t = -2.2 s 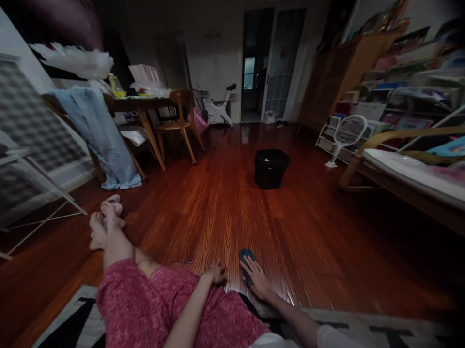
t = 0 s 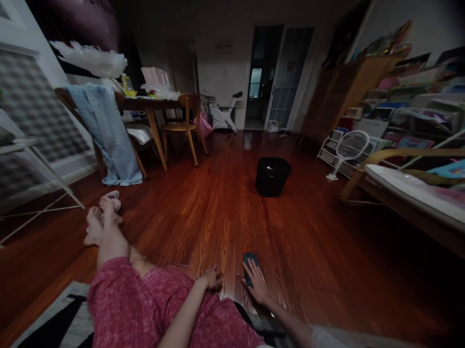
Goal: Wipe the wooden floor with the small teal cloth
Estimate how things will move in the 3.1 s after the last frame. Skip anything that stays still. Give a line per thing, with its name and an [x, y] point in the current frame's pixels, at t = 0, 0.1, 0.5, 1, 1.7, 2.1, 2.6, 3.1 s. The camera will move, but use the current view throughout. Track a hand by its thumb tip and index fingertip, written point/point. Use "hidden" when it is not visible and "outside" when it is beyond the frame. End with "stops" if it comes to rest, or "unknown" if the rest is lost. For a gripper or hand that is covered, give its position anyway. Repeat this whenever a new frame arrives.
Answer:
small teal cloth: [250, 266] [253, 280] [243, 253] [245, 286] [233, 258] [236, 273] [233, 261] [242, 276]
right hand: [242, 278]/[241, 263] [243, 293]/[243, 276] [233, 263]/[234, 250] [240, 309]/[235, 284] [224, 274]/[225, 257] [230, 292]/[228, 271] [225, 277]/[225, 259] [238, 295]/[233, 274]

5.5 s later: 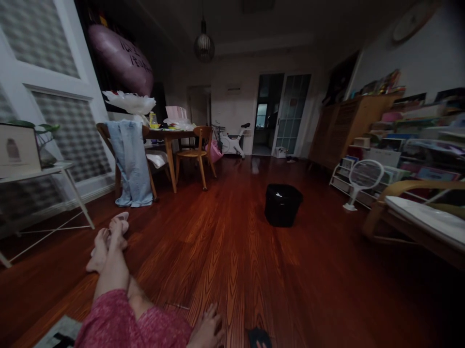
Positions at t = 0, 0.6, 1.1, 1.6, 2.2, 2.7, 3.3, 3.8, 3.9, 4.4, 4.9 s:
small teal cloth: hidden [248, 297] [254, 318] [259, 343] [245, 290] [264, 346] [256, 328] [305, 315] [282, 309] [280, 333] [252, 310]
left hand: [153, 254]/[158, 250] [149, 251]/[153, 245] [151, 254]/[154, 245] [217, 319]/[217, 307] [220, 329]/[221, 312] stops

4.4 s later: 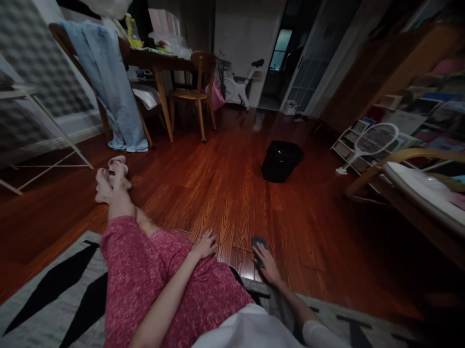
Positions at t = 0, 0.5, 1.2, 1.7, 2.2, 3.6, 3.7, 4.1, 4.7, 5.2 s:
small teal cloth: [259, 249] [241, 236] [282, 254] [234, 246] [276, 252] [255, 237] [244, 236] [242, 231] [245, 239] [240, 231]
left hand: [217, 245]/[217, 236] [217, 245]/[217, 235] [217, 245]/[217, 235] [217, 245]/[216, 236] [217, 246]/[216, 237] [181, 215]/[186, 204] [198, 230]/[200, 218] [218, 251]/[218, 237] [216, 250]/[213, 232] [216, 256]/[216, 233]
right hand: [257, 261]/[252, 248] [232, 245]/[233, 232] [272, 256]/[279, 245] [232, 258]/[227, 246] [266, 254]/[273, 244] [247, 245]/[249, 231] [239, 247]/[238, 232] [237, 241]/[235, 229] [235, 249]/[239, 236] [231, 239]/[233, 226]

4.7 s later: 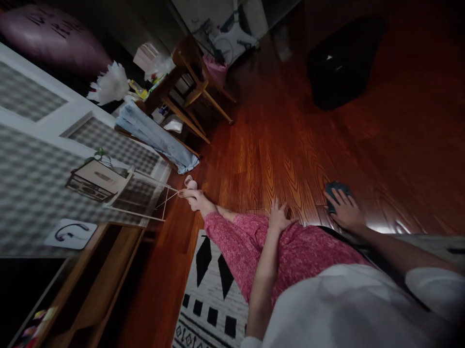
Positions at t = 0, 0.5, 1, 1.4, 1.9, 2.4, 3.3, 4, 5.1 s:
small teal cloth: [336, 195] [323, 189] [317, 191] [310, 206] [311, 199] [303, 191] [298, 204] [381, 200] [406, 189]
left hand: [300, 218]/[287, 203] [304, 223]/[292, 202] [309, 222]/[291, 201] [310, 225]/[295, 204] [304, 220]/[292, 201] [300, 215]/[288, 199] [296, 214]/[286, 198] [293, 213]/[284, 199] [309, 217]/[306, 200]
right hand: [327, 209]/[326, 195] [315, 201]/[311, 188] [311, 200]/[308, 188] [313, 222]/[301, 209] [311, 211]/[302, 198] [302, 204]/[292, 191] [303, 217]/[289, 205] [367, 214]/[362, 196] [389, 198]/[388, 181]

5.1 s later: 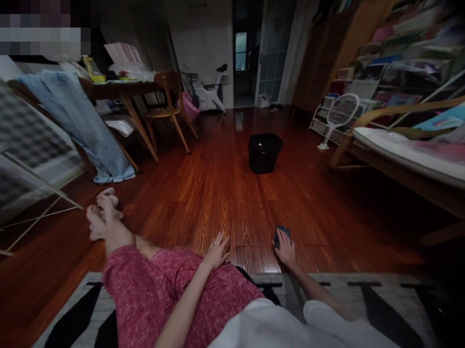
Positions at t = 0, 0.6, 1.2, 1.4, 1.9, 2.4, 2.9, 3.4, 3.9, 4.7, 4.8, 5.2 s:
small teal cloth: [282, 237] [238, 229] [267, 246] [244, 244] [288, 238] [235, 234] [290, 242] [229, 238] [295, 239] [256, 233] [280, 232] [262, 246]
right hand: [274, 242]/[275, 230] [234, 238]/[230, 227] [258, 256]/[259, 241] [239, 255]/[236, 241] [277, 240]/[283, 232] [232, 245]/[227, 232] [279, 245]/[285, 235] [229, 252]/[222, 239] [284, 243]/[289, 234] [254, 242]/[249, 232] [274, 238]/[272, 227] [254, 258]/[254, 242]

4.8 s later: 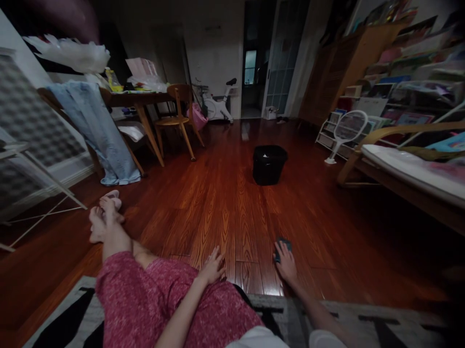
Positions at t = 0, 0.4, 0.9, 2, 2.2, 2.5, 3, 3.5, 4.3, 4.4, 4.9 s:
small teal cloth: [283, 249] [263, 263] [237, 247] [243, 271] [241, 265] [233, 241] [244, 275] [235, 252] [232, 246] [234, 253] [242, 264]
right hand: [276, 256]/[275, 244] [254, 276]/[255, 259] [230, 257]/[229, 243] [240, 293]/[235, 272] [237, 282]/[232, 265] [225, 252]/[225, 240] [243, 296]/[235, 277] [229, 269]/[226, 252] [223, 257]/[223, 244] [228, 268]/[226, 253] [240, 282]/[233, 264]

